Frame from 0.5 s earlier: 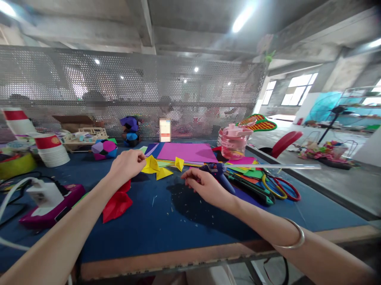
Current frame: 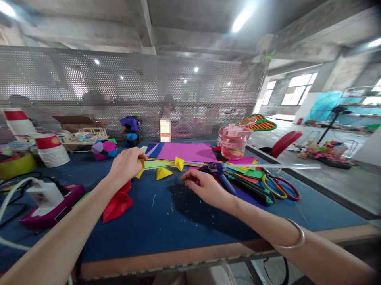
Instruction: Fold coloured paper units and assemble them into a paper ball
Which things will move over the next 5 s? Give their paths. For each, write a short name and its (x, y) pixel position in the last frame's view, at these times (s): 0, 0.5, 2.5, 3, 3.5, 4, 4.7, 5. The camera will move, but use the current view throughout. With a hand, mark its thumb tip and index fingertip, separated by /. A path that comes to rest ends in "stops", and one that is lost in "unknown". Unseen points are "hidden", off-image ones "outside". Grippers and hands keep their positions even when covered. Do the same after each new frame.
yellow folded paper unit: (141, 168) hidden hidden hidden hidden hidden hidden (148, 171)
yellow folded paper unit: (163, 173) (163, 173) (163, 173) (171, 164) (175, 165) (171, 164) (184, 184) (185, 185)
left hand: (137, 162)/(146, 162) (144, 161)/(148, 170) unknown
right hand: (187, 182)/(181, 181) (188, 183)/(182, 183) (193, 175)/(185, 172) (194, 171)/(185, 172) (187, 184)/(180, 169) (195, 183)/(179, 170) (191, 183)/(187, 181) (192, 184)/(187, 181)

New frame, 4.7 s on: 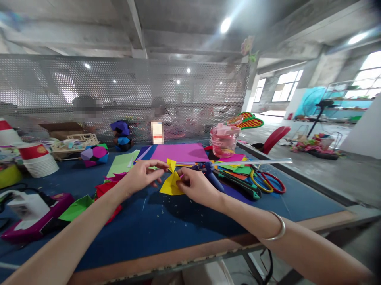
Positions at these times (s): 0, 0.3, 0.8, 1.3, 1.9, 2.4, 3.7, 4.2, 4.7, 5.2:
yellow folded paper unit: (171, 185) (173, 186) (180, 167) (185, 163) (172, 175) (167, 191) (167, 187) stops
yellow folded paper unit: (171, 165) (171, 165) hidden hidden (159, 180) (163, 192) (164, 184) (168, 183) (165, 188) (165, 187)
left hand: (167, 174)/(170, 171) (165, 166)/(162, 169) (167, 168)/(168, 166) (176, 167)/(172, 166) (167, 181)/(168, 178) (175, 183)/(175, 188) (171, 183)/(176, 183) (172, 181)/(177, 178) (171, 184)/(172, 187) (169, 180)/(170, 187)
right hand: (180, 184)/(177, 182) (182, 184)/(176, 182) (184, 166)/(181, 162) (187, 162)/(184, 158) (178, 173)/(174, 172) (176, 185)/(181, 188) (174, 180)/(177, 178) (176, 181)/(177, 182) (176, 185)/(178, 185) (176, 184)/(172, 173)

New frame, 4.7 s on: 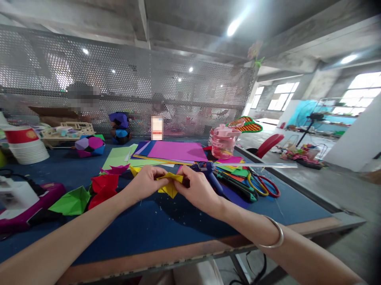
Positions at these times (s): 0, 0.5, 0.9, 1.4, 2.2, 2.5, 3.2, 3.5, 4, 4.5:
yellow folded paper unit: (171, 185) (171, 184) (172, 185) (173, 185) (175, 179) (172, 190) (175, 187) stops
left hand: (172, 181)/(172, 184) (170, 176)/(170, 183) (172, 179)/(173, 182) (174, 178)/(173, 182) (170, 174)/(168, 178) (174, 181)/(176, 182) (173, 175)/(173, 176) stops
right hand: (177, 182)/(179, 183) (177, 181)/(174, 170) (177, 181)/(176, 178) (178, 177)/(178, 179) (176, 177)/(177, 176) (178, 187)/(177, 185) (175, 176)/(174, 178) (176, 174)/(173, 172) (179, 178)/(175, 181) (176, 174)/(180, 179)

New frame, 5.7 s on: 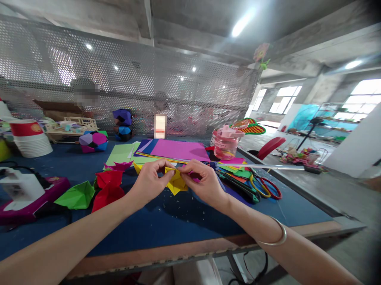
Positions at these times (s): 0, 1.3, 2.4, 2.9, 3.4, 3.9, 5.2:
yellow folded paper unit: (177, 182) (179, 187) (180, 187) (181, 187) (182, 188) (177, 181) (179, 184)
left hand: (175, 171)/(176, 172) (176, 176)/(179, 178) (176, 176)/(175, 184) (178, 176)/(177, 185) (178, 185)/(185, 183) (174, 171)/(173, 171) (180, 172)/(178, 173)
right hand: (183, 174)/(178, 174) (178, 178)/(180, 180) (183, 177)/(180, 181) (184, 179)/(182, 182) (185, 178)/(183, 183) (183, 172)/(181, 170) (186, 176)/(180, 177)

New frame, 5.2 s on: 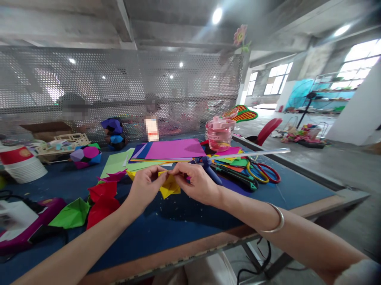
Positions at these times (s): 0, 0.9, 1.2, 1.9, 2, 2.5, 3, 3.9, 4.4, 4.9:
yellow folded paper unit: (170, 185) (173, 188) (176, 187) (171, 183) (170, 179) (171, 182) (171, 182) (171, 186) (172, 195) (173, 194)
yellow folded paper unit: (166, 185) (169, 188) (174, 186) (167, 182) (166, 179) (166, 182) (167, 182) (167, 187) (170, 195) (167, 190)
left hand: (170, 173)/(169, 175) (171, 178)/(171, 179) (172, 186)/(177, 182) (168, 174)/(169, 170) (165, 172)/(167, 168) (169, 175)/(169, 176) (169, 172)/(173, 175) (167, 174)/(171, 180) (168, 180)/(167, 188) (167, 182)/(167, 189)
right hand: (177, 177)/(170, 178) (178, 176)/(178, 180) (178, 175)/(178, 181) (173, 174)/(171, 168) (171, 178)/(173, 171) (177, 177)/(178, 180) (176, 175)/(170, 173) (171, 176)/(176, 180) (176, 181)/(174, 184) (179, 187)/(174, 191)

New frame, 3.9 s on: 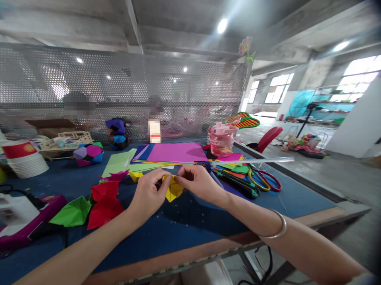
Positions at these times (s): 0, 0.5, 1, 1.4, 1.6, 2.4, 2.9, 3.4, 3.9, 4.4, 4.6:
yellow folded paper unit: (174, 188) (174, 198) (175, 197) (171, 189) (173, 182) (172, 188) (172, 187) (170, 183) (165, 181) (163, 180) (162, 179)
yellow folded paper unit: (170, 189) (172, 198) (169, 193) (168, 189) (169, 182) (167, 188) (167, 186) (164, 183) (160, 182) (158, 181) (157, 181)
dark blue hot glue gun: (207, 168) (207, 168) (207, 168) (207, 168) (207, 168) (207, 168) (207, 168) (207, 168) (207, 170) (200, 157) (196, 171)
left hand: (171, 176)/(174, 182) (171, 182)/(169, 190) (170, 185)/(170, 192) (171, 177)/(174, 180) (175, 174)/(173, 172) (165, 186)/(169, 189) (173, 179)/(173, 181) (173, 181)/(172, 181) (169, 180)/(169, 177) (167, 178)/(167, 177) (164, 179)/(166, 178)
right hand: (174, 179)/(178, 183) (178, 184)/(177, 187) (182, 190)/(177, 194) (174, 181)/(176, 184) (176, 178)/(179, 179) (176, 177)/(173, 179) (177, 178)/(176, 182) (178, 173)/(175, 177) (211, 179)/(216, 172) (195, 164)/(196, 170) (194, 179)/(196, 182)

